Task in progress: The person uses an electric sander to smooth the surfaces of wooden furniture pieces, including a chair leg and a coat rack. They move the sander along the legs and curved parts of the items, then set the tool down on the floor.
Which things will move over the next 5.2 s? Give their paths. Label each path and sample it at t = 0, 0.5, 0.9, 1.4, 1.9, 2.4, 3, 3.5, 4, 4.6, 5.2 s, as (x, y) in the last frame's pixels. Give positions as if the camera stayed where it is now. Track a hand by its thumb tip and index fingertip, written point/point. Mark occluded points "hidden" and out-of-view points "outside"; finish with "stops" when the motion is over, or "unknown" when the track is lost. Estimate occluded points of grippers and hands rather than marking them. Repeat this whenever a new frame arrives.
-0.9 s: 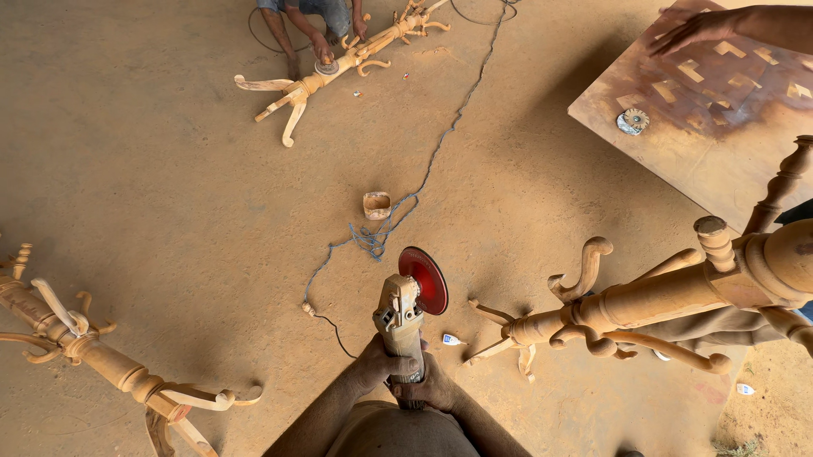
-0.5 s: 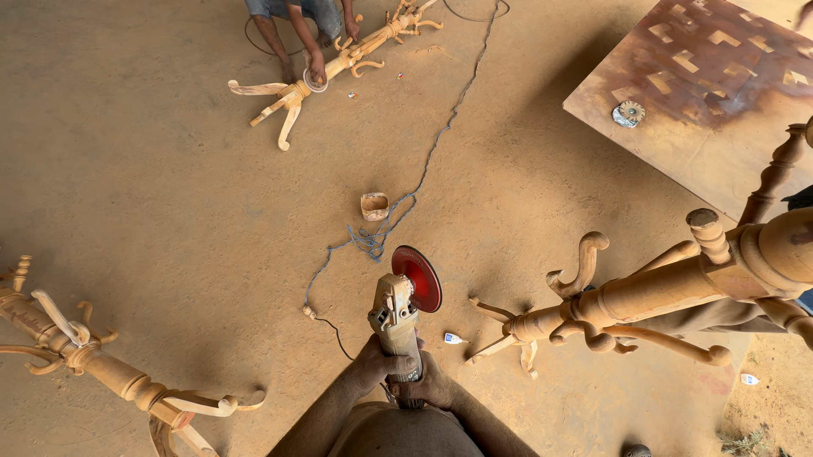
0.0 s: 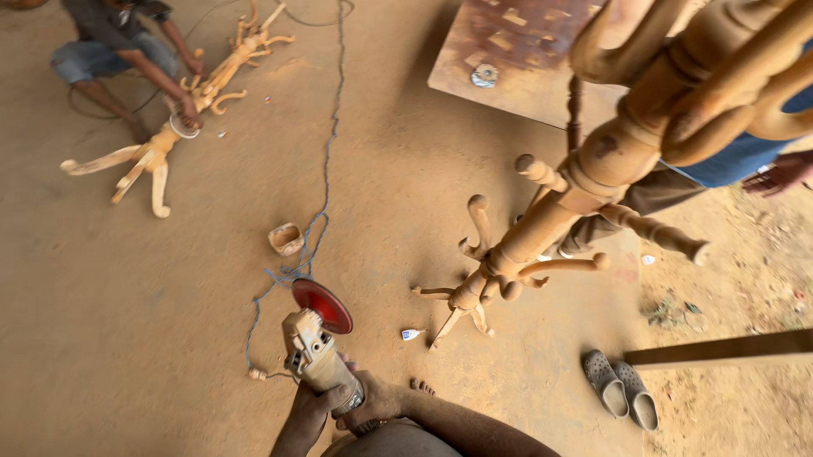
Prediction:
electric disc sander with black cord: (318, 355) (310, 341) (331, 350) (345, 337) (355, 354) (350, 347) (356, 350) (351, 355) stops
left hand: (343, 388)/(338, 357) (345, 363)/(334, 334) (350, 375)/(350, 348) (334, 388)/(331, 379) outside outside outside outside outside outside outside
right hand: (342, 428)/(331, 400) (337, 406)/(326, 370) (351, 403)/(337, 378) (356, 387)/(359, 369) (356, 384)/(365, 376) (339, 366)/(358, 356) (343, 362)/(369, 347) (363, 403)/(382, 388) (377, 420)/(396, 412) outside outside

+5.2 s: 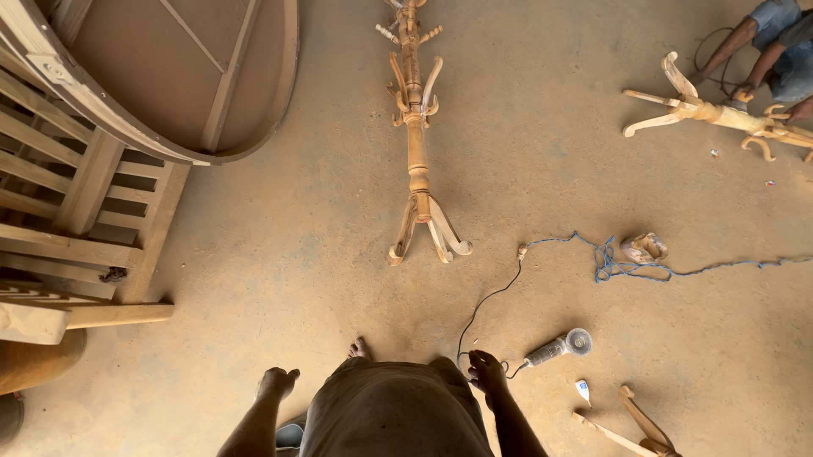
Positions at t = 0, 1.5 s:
left hand: (310, 361)/(298, 376) (267, 146)/(254, 150)
right hand: (460, 337)/(460, 336) (384, 225)/(390, 242)

